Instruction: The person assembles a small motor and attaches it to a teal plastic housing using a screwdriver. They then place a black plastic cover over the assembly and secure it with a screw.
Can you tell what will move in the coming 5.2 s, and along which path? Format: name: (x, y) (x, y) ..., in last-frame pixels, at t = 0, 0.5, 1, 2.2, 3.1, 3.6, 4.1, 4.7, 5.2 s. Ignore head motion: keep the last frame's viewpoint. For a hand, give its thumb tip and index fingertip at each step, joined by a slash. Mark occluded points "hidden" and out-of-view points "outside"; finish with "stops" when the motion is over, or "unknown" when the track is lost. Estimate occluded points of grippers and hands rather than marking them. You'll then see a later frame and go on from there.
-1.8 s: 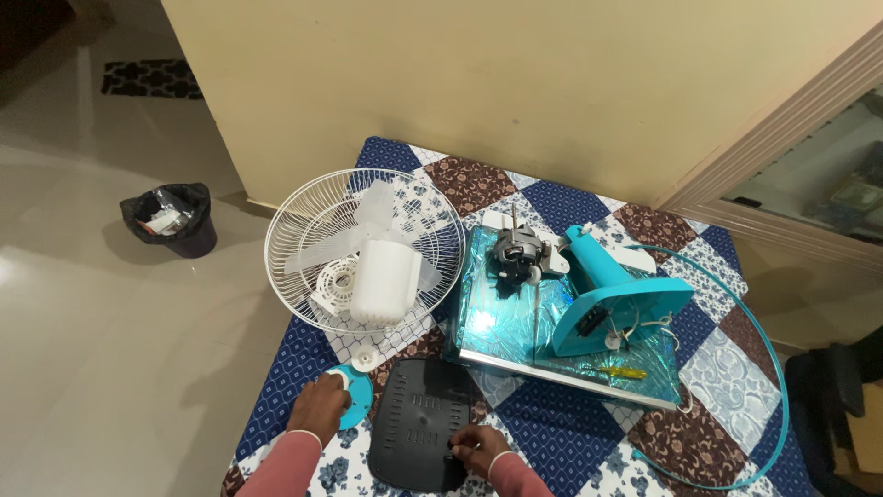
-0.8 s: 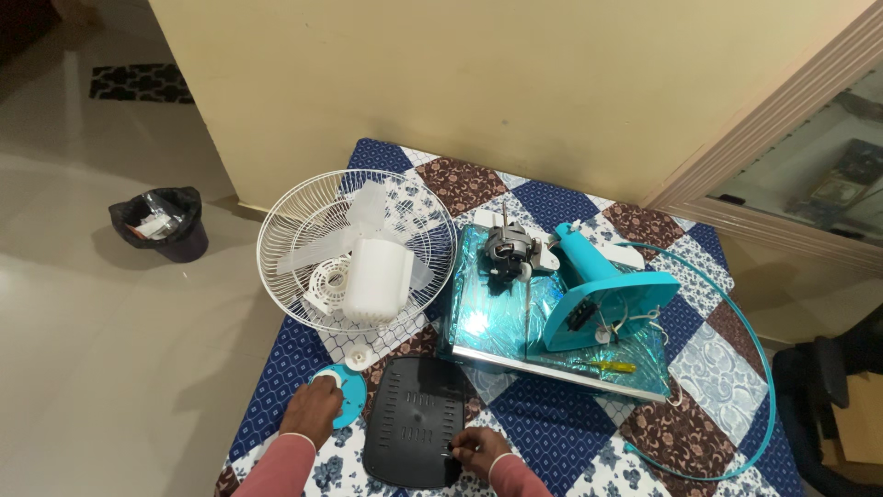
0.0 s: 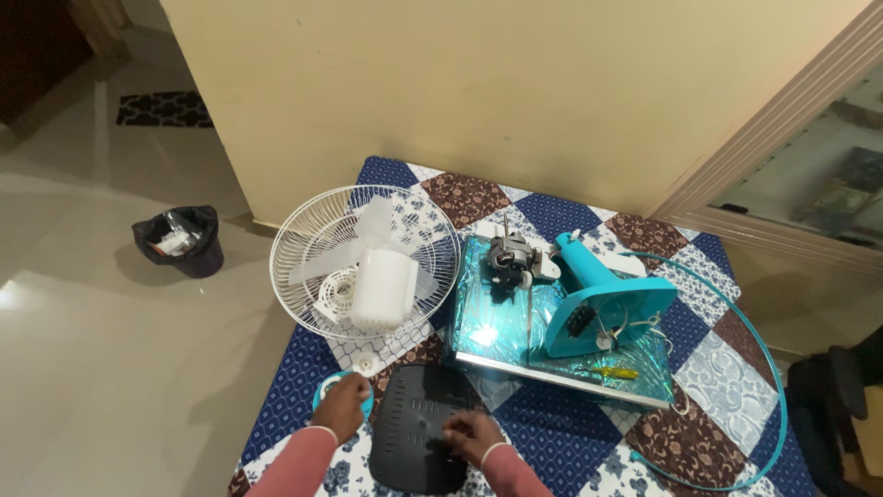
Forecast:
small metal screw: (367, 392) (458, 406) (528, 407) (595, 381) (579, 403) (573, 395) (565, 385) (549, 381) (563, 382)
left hand: (359, 402)/(364, 396) (458, 405)/(458, 406) (531, 409)/(531, 408) (600, 383)/(594, 382) (579, 400)/(578, 410) (578, 393)/(576, 405) (571, 381)/(565, 399) (553, 377)/(549, 387) (565, 377)/(559, 389)
right hand: (445, 435)/(443, 430) (467, 410)/(457, 411) (533, 412)/(524, 407) (599, 381)/(591, 383) (585, 406)/(579, 403) (581, 403)/(574, 397) (569, 392)/(563, 387) (555, 391)/(551, 384) (568, 388)/(569, 384)

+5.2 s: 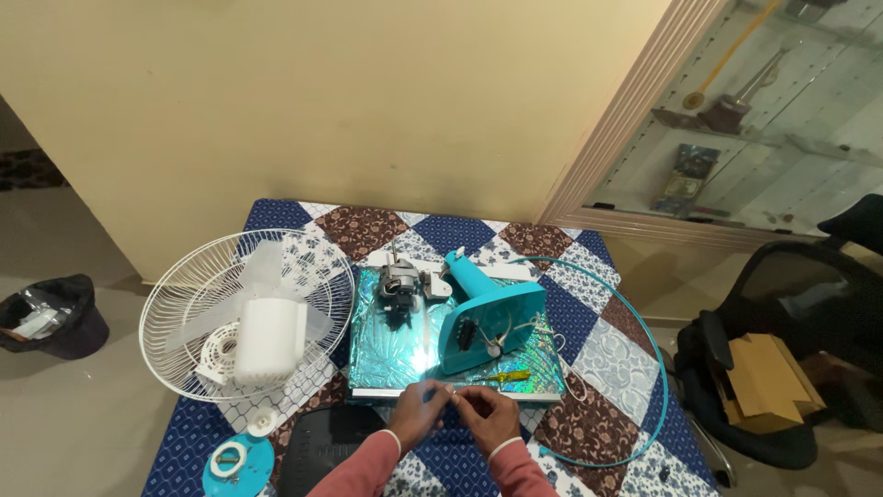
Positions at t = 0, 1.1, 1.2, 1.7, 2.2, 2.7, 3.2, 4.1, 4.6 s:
small metal screw: (451, 392) (471, 329) stops
left hand: (450, 387)/(448, 399) (467, 335)/(449, 312) (467, 335)/(451, 310) (472, 328)/(449, 310) (465, 327)/(454, 306) (458, 343)/(448, 310) (455, 346)/(443, 315) (469, 341)/(451, 329) (470, 343)/(451, 331)
right hand: (455, 397)/(457, 393) (474, 331)/(475, 326) stops

